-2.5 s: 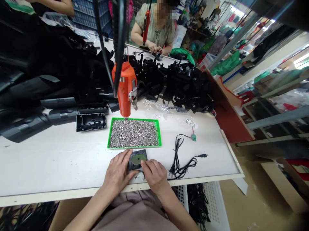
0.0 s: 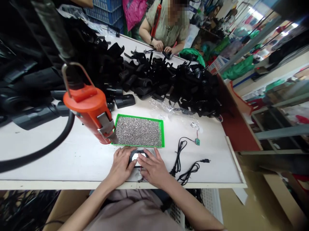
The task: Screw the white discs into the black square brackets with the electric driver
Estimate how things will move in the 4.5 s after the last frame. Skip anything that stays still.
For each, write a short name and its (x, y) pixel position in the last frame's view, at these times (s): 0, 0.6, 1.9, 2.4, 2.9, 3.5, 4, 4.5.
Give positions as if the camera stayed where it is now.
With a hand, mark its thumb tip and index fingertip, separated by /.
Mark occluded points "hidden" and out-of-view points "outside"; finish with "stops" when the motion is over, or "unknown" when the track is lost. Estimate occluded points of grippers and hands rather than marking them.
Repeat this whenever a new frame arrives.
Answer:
orange electric screwdriver: (91, 113) (91, 113) (91, 113) (91, 113) (91, 113) (91, 113) (91, 113) (157, 120)
left hand: (135, 159)/(137, 150) (136, 159)/(136, 149) (135, 159)/(136, 149) (133, 159)/(136, 148) (134, 159)/(136, 148) (131, 135)/(132, 130) unknown
right hand: (142, 168)/(138, 159) (135, 181)/(142, 174) (138, 160)/(143, 156) (142, 161)/(142, 155) (140, 161)/(141, 158) (130, 125)/(125, 105) (92, 133)/(82, 119) (118, 152)/(118, 128)

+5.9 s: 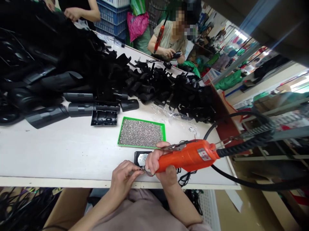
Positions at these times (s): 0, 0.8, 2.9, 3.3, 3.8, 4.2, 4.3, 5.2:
orange electric screwdriver: (183, 159) (203, 162) (164, 152) (189, 166) (182, 165) (182, 167) (183, 168) (194, 156)
left hand: (141, 170)/(140, 173) (150, 133)/(148, 133) (144, 158)/(145, 161) (134, 158)/(134, 161) (134, 158)/(138, 161) (135, 158)/(139, 161) (135, 158)/(140, 161) (137, 169)/(138, 169)
right hand: (172, 169)/(160, 149) (196, 160)/(186, 142) (151, 152)/(150, 151) (168, 167)/(165, 146) (155, 170)/(149, 157) (155, 171)/(153, 150) (156, 171)/(154, 151) (167, 162)/(162, 141)

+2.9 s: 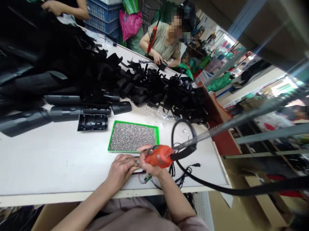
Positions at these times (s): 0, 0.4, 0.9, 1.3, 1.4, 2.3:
orange electric screwdriver: (158, 157) (179, 182) (169, 179) (169, 183) (170, 184) (181, 169)
left hand: (137, 166)/(138, 168) (125, 166)/(126, 170) (126, 166)/(130, 169) (127, 165)/(132, 169) (127, 166)/(132, 169) (128, 179)/(130, 178)
right hand: (143, 161)/(142, 159) (159, 183)/(157, 158) (146, 186)/(140, 169) (146, 186)/(144, 162) (146, 187)/(145, 163) (159, 176)/(154, 151)

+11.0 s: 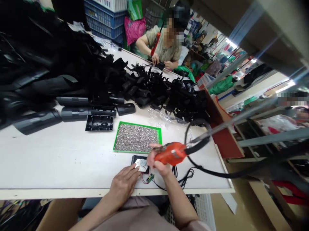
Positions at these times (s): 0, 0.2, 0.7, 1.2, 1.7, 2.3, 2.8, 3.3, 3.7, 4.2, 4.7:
orange electric screwdriver: (170, 154) (198, 166) (184, 165) (187, 166) (183, 167) (161, 156) (157, 156) (154, 155) (171, 122) stops
white disc plate: (141, 165) (141, 165) (141, 165) (141, 165) (141, 165) (138, 166) (139, 166) (140, 166) (140, 166) (145, 162) (159, 168)
clear round plastic lens: (142, 164) (142, 164) (142, 164) (142, 164) (142, 164) hidden hidden hidden (142, 165) (146, 161) (159, 167)
left hand: (136, 176)/(142, 173) (137, 174)/(140, 172) (138, 175)/(139, 174) (137, 175)/(138, 174) (136, 177)/(139, 173) (133, 177)/(138, 173) (132, 175)/(138, 172) (132, 175)/(139, 171) (138, 174)/(136, 155) (138, 173)/(138, 156) (160, 175)/(158, 163)
right hand: (160, 163)/(156, 146) (175, 172)/(168, 151) (164, 175)/(158, 154) (163, 175)/(157, 155) (160, 178)/(156, 155) (141, 163)/(139, 153) unknown

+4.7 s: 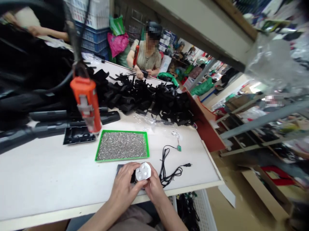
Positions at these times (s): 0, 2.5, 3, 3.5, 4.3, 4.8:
right hand: (147, 168)/(141, 167) (142, 162)/(141, 157) (146, 129)/(141, 126) (160, 144)/(153, 138) (158, 143)/(157, 139) (175, 159)/(173, 159)

